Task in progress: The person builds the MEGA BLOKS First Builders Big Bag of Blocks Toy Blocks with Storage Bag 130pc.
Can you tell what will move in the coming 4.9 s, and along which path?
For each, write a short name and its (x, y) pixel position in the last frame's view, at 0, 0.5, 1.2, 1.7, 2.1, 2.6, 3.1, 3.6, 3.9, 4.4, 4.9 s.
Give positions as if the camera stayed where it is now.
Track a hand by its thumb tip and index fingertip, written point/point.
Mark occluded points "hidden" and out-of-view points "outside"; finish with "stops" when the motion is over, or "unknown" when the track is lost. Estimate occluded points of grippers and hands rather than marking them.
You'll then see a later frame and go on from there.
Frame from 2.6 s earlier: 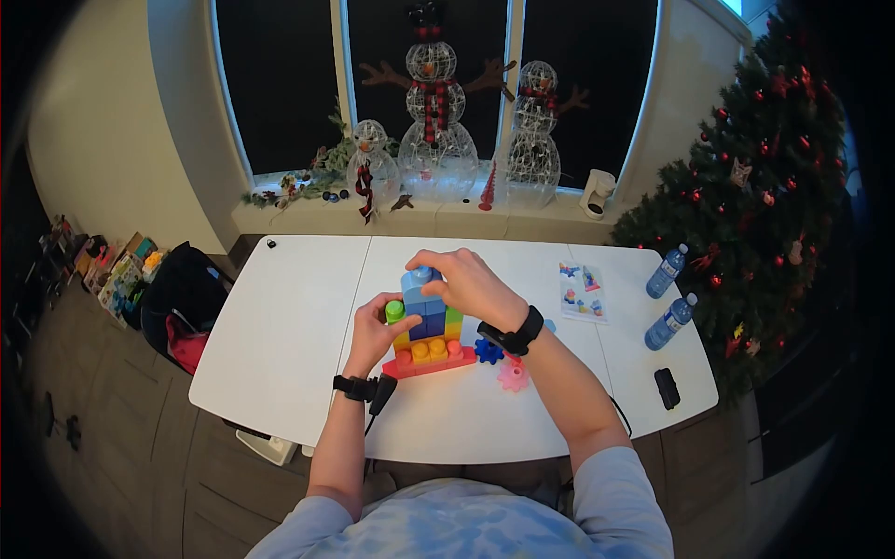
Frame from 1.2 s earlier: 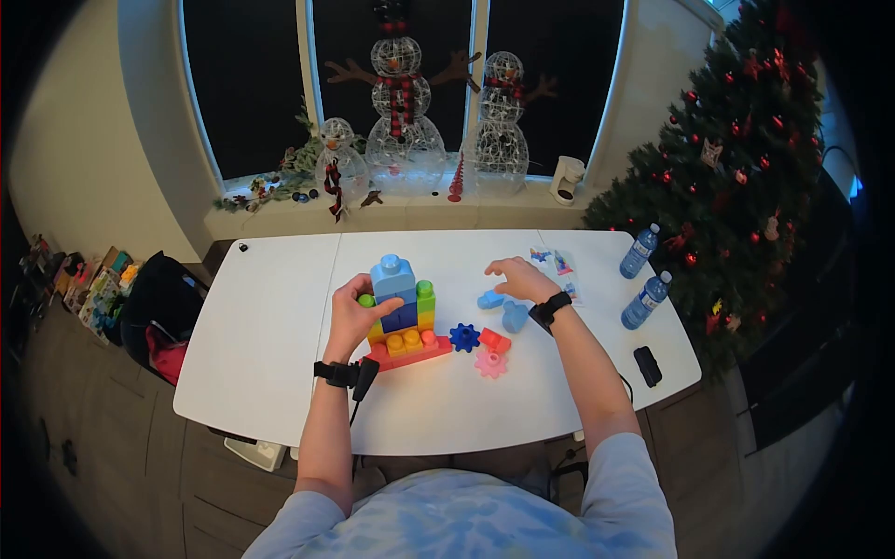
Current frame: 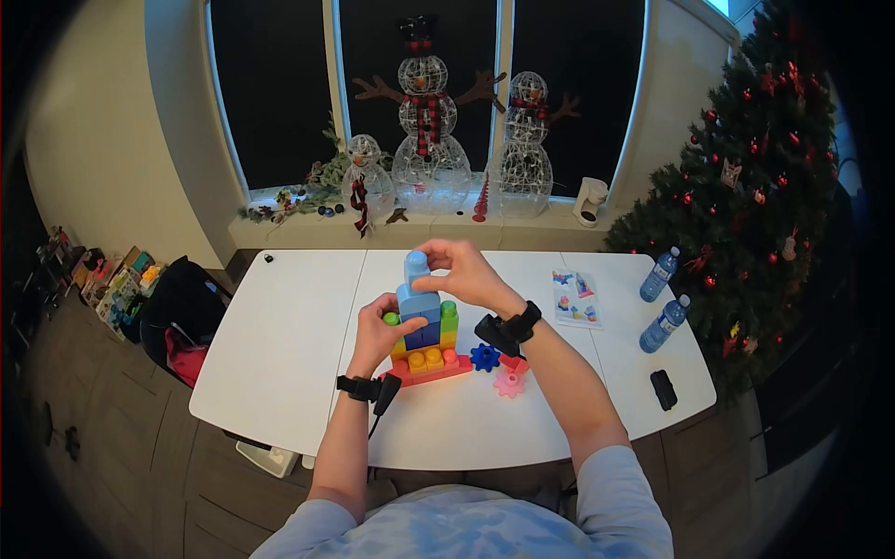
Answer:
multicolored block tower with red base: (424, 340) (423, 340) (421, 319) (423, 284) stops
small light blue block: (417, 267) (416, 270) (418, 214) stops
light blue gear-holder block: (536, 334) (536, 334) (536, 334) (535, 342) (547, 319) (550, 325) (525, 327) (501, 333) (496, 332) (475, 338) (442, 346)
dark blue gear: (484, 358) (484, 358) (484, 358) (484, 358) (484, 358) (478, 358) (467, 336) (466, 339) (465, 341) (455, 346) (429, 345)
left hand: (423, 317)/(411, 303) (422, 318)/(410, 303) (414, 323)/(403, 303) (415, 284)/(407, 263) (464, 318)/(458, 298) (477, 368)/(478, 348) (464, 344)/(464, 313) (465, 346)/(467, 315) (467, 351)/(467, 314) (465, 363)/(463, 317) (434, 360)/(425, 321)
right hand: (415, 282)/(413, 255) (416, 288)/(414, 260) (516, 344)/(514, 321) (532, 353)/(525, 329) (535, 336)/(536, 306) (532, 326)/(538, 310) (513, 325)/(506, 299) (489, 337)/(479, 303) (486, 340)/(477, 299) (471, 346)/(476, 297) (520, 370)/(517, 338)

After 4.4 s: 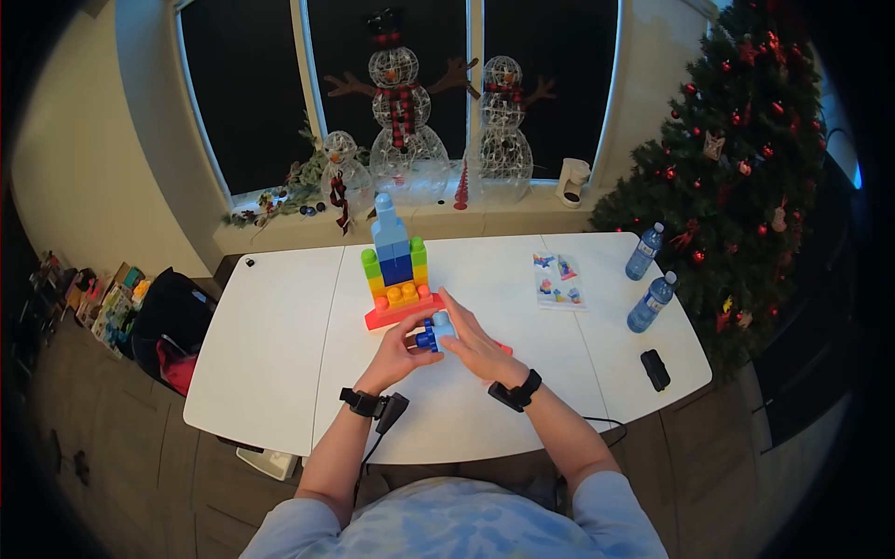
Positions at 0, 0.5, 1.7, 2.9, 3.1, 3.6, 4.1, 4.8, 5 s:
light blue gear-holder block: (442, 328) (417, 338) (420, 331) (420, 331) (420, 331) (427, 338) (425, 338) (389, 291) (391, 288)
dark blue gear: (427, 337) (406, 338) (409, 341) (409, 341) (409, 341) (417, 339) (416, 344) (382, 301) (386, 298)
red gear-holder block: (505, 349) (495, 349) (508, 330) (486, 339) (482, 335) (478, 325) stops
pink gear: (490, 372) (490, 372) (468, 340) (472, 338) (469, 339) (475, 339) (474, 333) stops
left hand: (440, 354)/(435, 308) (413, 352)/(401, 313) (464, 337)/(469, 324) (469, 344)/(466, 322) (467, 344)/(461, 328) (426, 342)/(417, 306) (414, 357)/(426, 322) (391, 309)/(373, 275) (394, 307)/(379, 272)
right hand: (443, 336)/(446, 287) (500, 358)/(495, 325) (504, 322)/(500, 325) (486, 304)/(473, 337) (484, 299)/(479, 320) (469, 336)/(472, 313) (479, 331)/(476, 314) stops

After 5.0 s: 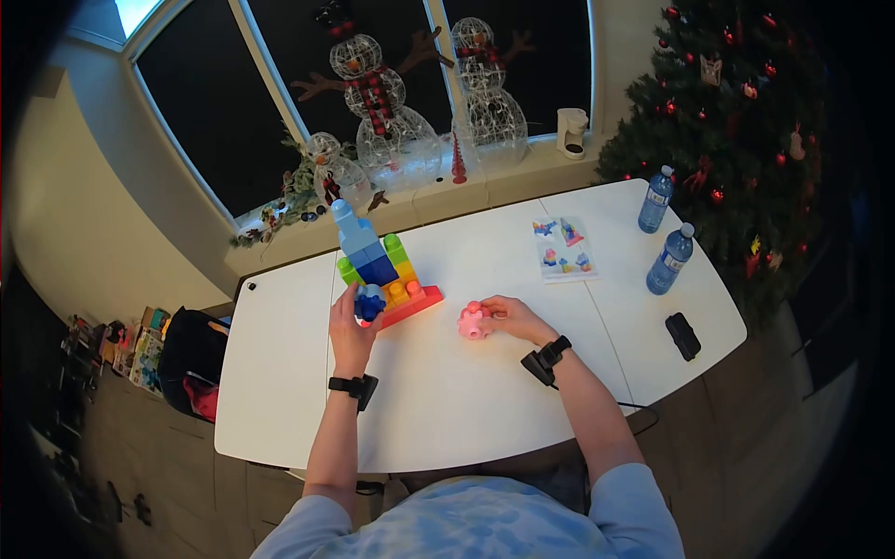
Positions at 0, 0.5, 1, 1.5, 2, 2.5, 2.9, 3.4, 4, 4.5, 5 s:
red gear-holder block: (477, 313) (477, 314) (477, 313) (477, 313) (410, 277) (401, 281) stops
pink gear: (471, 324) (471, 325) (472, 325) (472, 324) (415, 291) stops
left hand: (380, 313)/(356, 280) (383, 310)/(363, 277) (385, 323)/(365, 281) (385, 331)/(355, 283) (378, 329)/(354, 282) (374, 327)/(361, 286) (376, 330)/(362, 286) (377, 329)/(362, 285) (361, 353)/(355, 356) (369, 356)/(358, 358) (370, 361)/(358, 361)
right hand: (477, 321)/(476, 306) (478, 322)/(476, 308) (475, 326)/(478, 300) (466, 334)/(466, 301) (406, 302)/(408, 263) (405, 298)/(395, 268) (396, 293)/(391, 273) (411, 289)/(396, 270) (532, 302)/(538, 310) (533, 306)/(544, 315) (603, 287)/(615, 277)

